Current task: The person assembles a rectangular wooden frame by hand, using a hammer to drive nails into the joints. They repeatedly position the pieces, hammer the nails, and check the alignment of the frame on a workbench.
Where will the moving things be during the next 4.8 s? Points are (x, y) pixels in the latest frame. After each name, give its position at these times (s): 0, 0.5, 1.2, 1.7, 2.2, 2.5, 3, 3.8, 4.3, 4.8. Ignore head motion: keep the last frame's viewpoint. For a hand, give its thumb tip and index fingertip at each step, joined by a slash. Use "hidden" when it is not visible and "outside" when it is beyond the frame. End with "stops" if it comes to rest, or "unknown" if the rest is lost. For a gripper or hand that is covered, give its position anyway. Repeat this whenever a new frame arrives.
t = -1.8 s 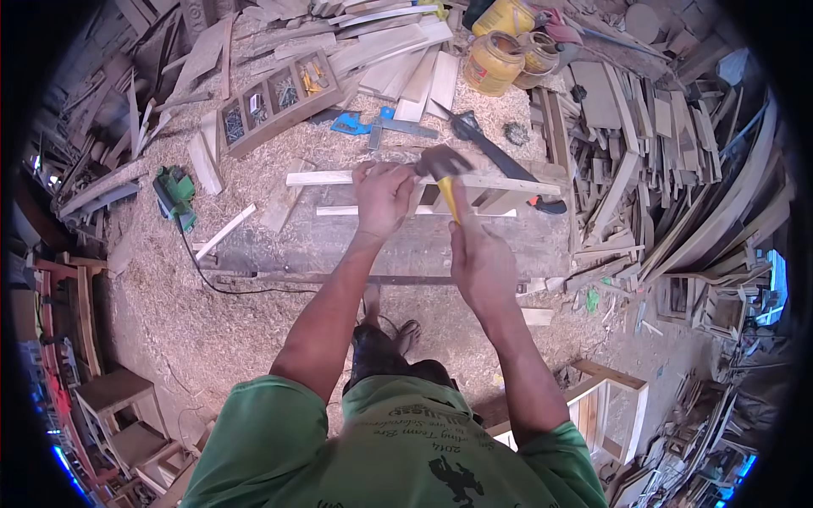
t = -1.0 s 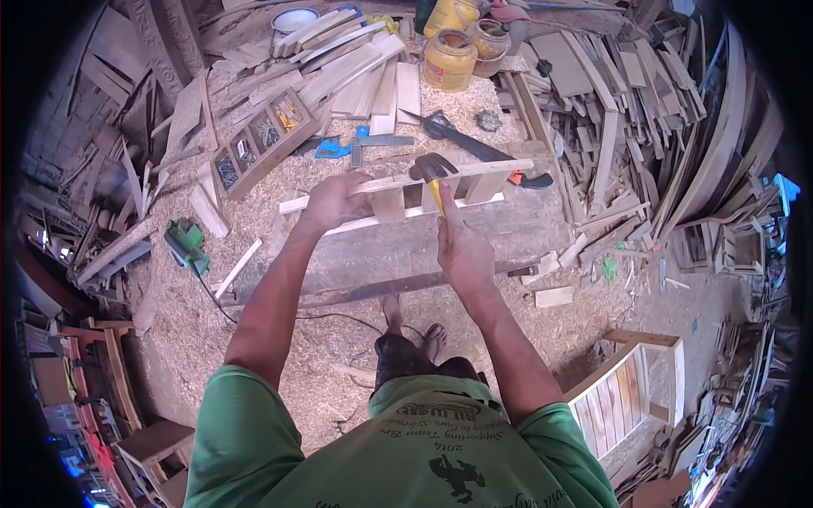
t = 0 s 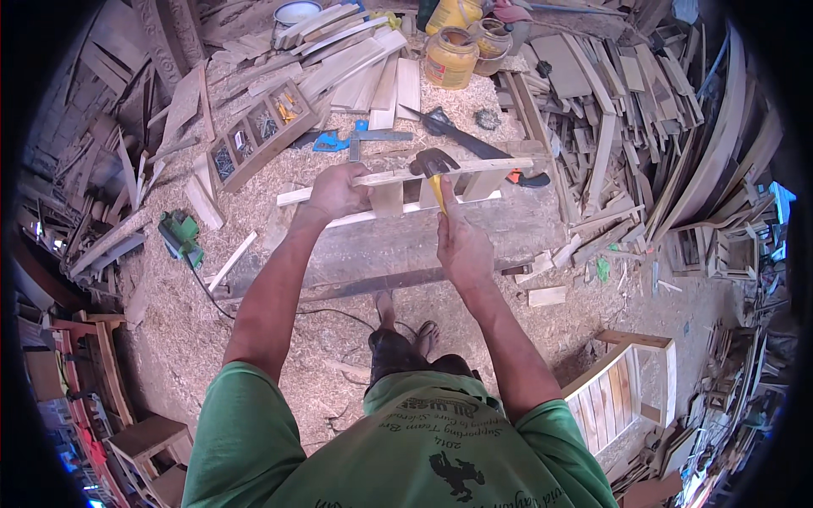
claw hammer with yellow and black handle: (437, 190) (439, 193) (419, 225) (418, 223) (417, 223) (433, 234) (432, 173) (490, 193) (438, 199) (437, 205)
left hand: (368, 191)/(367, 178) (390, 192)/(386, 176) (393, 194)/(385, 176) (393, 194)/(391, 176) (392, 191)/(390, 176) (394, 193)/(392, 177) (396, 194)/(396, 175) (399, 193)/(400, 172) (396, 194)/(394, 158) (400, 202)/(394, 157)
right hand: (441, 219)/(449, 180) (443, 223)/(450, 184) (417, 243)/(426, 217) (415, 238)/(424, 213) (415, 239)/(425, 215) (431, 250)/(439, 216) (435, 200)/(443, 150) (444, 220)/(449, 189) (444, 229)/(443, 193) (442, 231)/(444, 192)

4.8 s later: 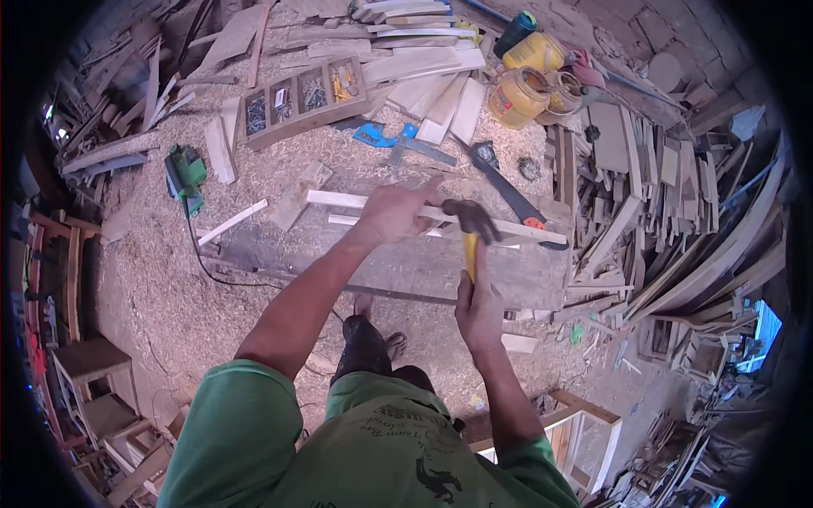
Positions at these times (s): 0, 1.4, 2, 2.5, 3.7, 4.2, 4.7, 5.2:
claw hammer with yellow and black handle: (470, 251) (486, 279) (471, 250) (469, 240) (464, 240) (460, 233) (470, 229) (462, 218)
left hand: (430, 231)/(440, 184) (242, 118)/(238, 122) (400, 198)/(406, 199) (412, 206)/(418, 206) (409, 215)/(410, 200) (410, 210)/(411, 198) (410, 220)/(412, 207) (407, 220)/(407, 206)
right hand: (466, 277)/(481, 242) (470, 300)/(492, 279) (464, 271)/(483, 245) (461, 276)/(484, 235) (463, 270)/(482, 229) (457, 263)/(477, 223) (463, 265)/(489, 224) (456, 261)/(482, 216)

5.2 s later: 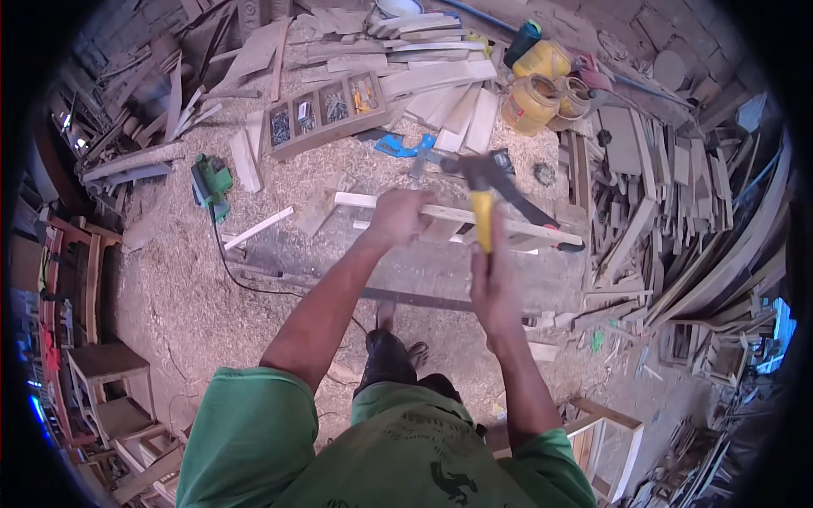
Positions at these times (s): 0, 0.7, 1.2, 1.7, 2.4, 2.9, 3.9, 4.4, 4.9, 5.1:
claw hammer with yellow and black handle: (483, 216) (565, 267) (504, 244) (538, 315) (556, 276) (507, 228) (491, 214) (507, 202) (529, 211) (537, 246)
wooden frame with three slats: (451, 225) (453, 226) (454, 226) (461, 232) (483, 191) (441, 213) (449, 221) (457, 218) stops
left hand: (431, 223)/(431, 210) (431, 223)/(438, 200) (429, 221)/(438, 186) (441, 219)/(449, 199) (430, 262)/(431, 249) (280, 167)/(280, 164) (269, 125)/(269, 125) (426, 180)/(427, 175) (472, 201)/(474, 204) (471, 200)/(474, 202)
right hand: (478, 257)/(501, 213) (506, 266)/(527, 241) (490, 264)/(520, 224) (515, 313)/(511, 305) (536, 262)/(532, 260) (498, 238)/(507, 232) (488, 227)/(494, 209) (496, 216)/(503, 208) (512, 219)/(521, 210) (520, 249)/(529, 240)

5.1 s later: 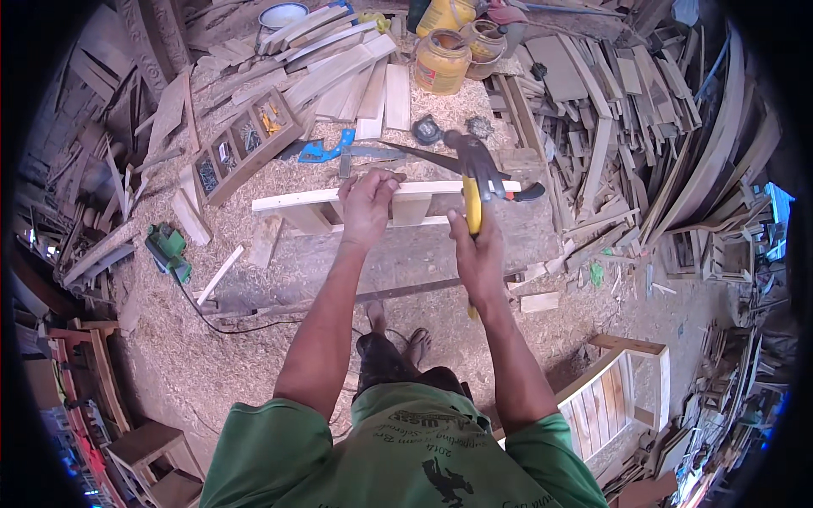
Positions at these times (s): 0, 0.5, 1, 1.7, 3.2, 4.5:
claw hammer with yellow and black handle: (473, 206) (427, 190) (438, 180) (465, 193) (549, 154) (447, 193)
left hand: (392, 181)/(397, 182) (398, 186)/(399, 184) (402, 186)/(406, 182) (397, 199)/(396, 178) stops
right hand: (453, 216)/(463, 203) (441, 225)/(438, 178) (442, 211)/(447, 166) (444, 181)/(453, 186) (480, 208)/(500, 151) (450, 231)/(466, 180)

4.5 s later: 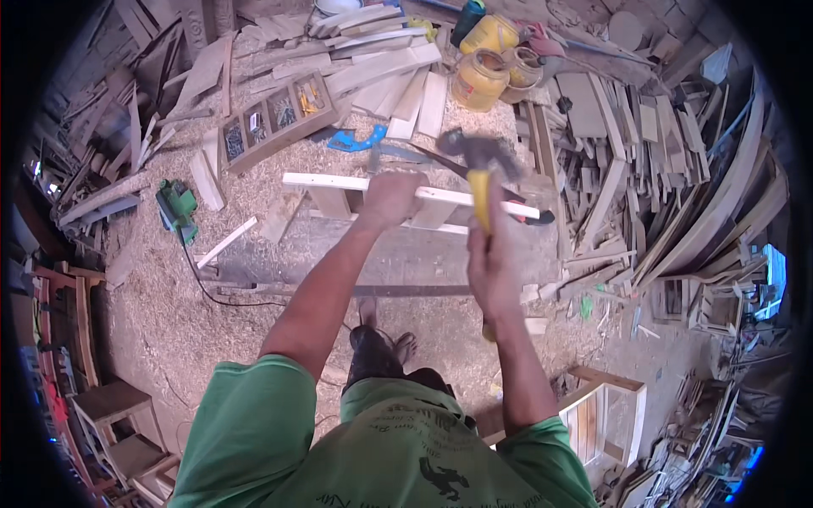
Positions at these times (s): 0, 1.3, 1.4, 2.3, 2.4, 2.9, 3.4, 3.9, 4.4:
claw hammer with yellow and black handle: (480, 199) (492, 210) (494, 211) (503, 215) (503, 220) (491, 213) (484, 201) (499, 220) (501, 206)
wooden frame with three slats: (406, 203) (406, 211) (403, 213) (403, 232) (403, 232) (403, 232) (404, 207) stops
left hand: (422, 205)/(423, 192) (431, 201)/(427, 197) (403, 176)/(403, 167) (231, 155)/(233, 153) (232, 155)/(236, 154) (222, 130)/(223, 131) (432, 178)/(433, 178) (444, 187)/(447, 188) (452, 192)/(451, 191)
right hand: (476, 234)/(500, 191) (480, 208)/(485, 207) (481, 209)/(487, 209) (487, 214)/(496, 212) (487, 217)/(495, 215) (476, 212)/(483, 218) (472, 197)/(481, 197) (493, 242)/(516, 208) (493, 236)/(519, 192)

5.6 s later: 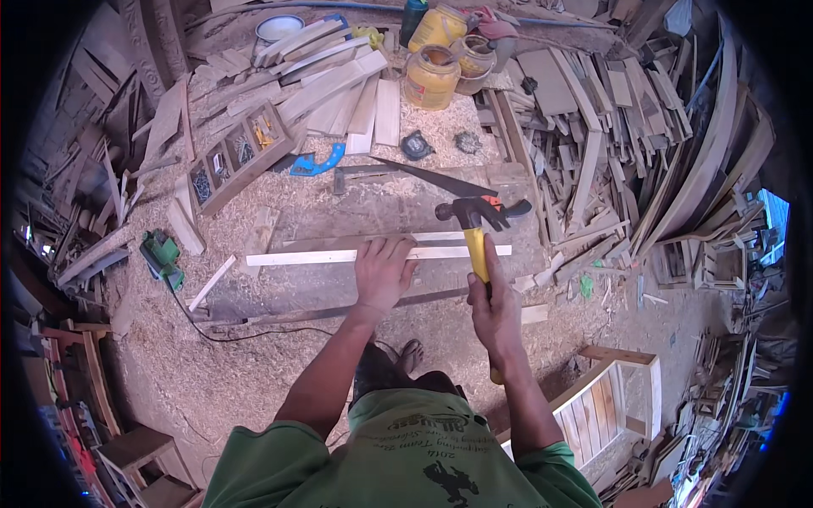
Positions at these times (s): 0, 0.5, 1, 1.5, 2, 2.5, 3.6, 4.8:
claw hammer with yellow and black handle: (478, 255) (450, 233) (462, 214) (531, 236) (521, 234) (738, 249) (622, 272) (518, 261)
wooden frame with three slats: (381, 250) (374, 259) (378, 237) (383, 224) (382, 220) (380, 213) (385, 219) (344, 242)
left hand: (415, 264)/(413, 245) (414, 279)/(413, 257) (415, 246)/(410, 229) (422, 226)/(412, 211) (422, 221)/(413, 208) (405, 222)/(390, 199) (407, 226)/(397, 207) (364, 191)/(367, 186)
right hand: (473, 277)/(491, 237) (458, 246)/(447, 217) (463, 241)/(468, 204) (497, 255)/(533, 212) (475, 253)/(496, 206) (653, 256)/(665, 208) (506, 261)/(531, 224) (512, 279)/(524, 268)

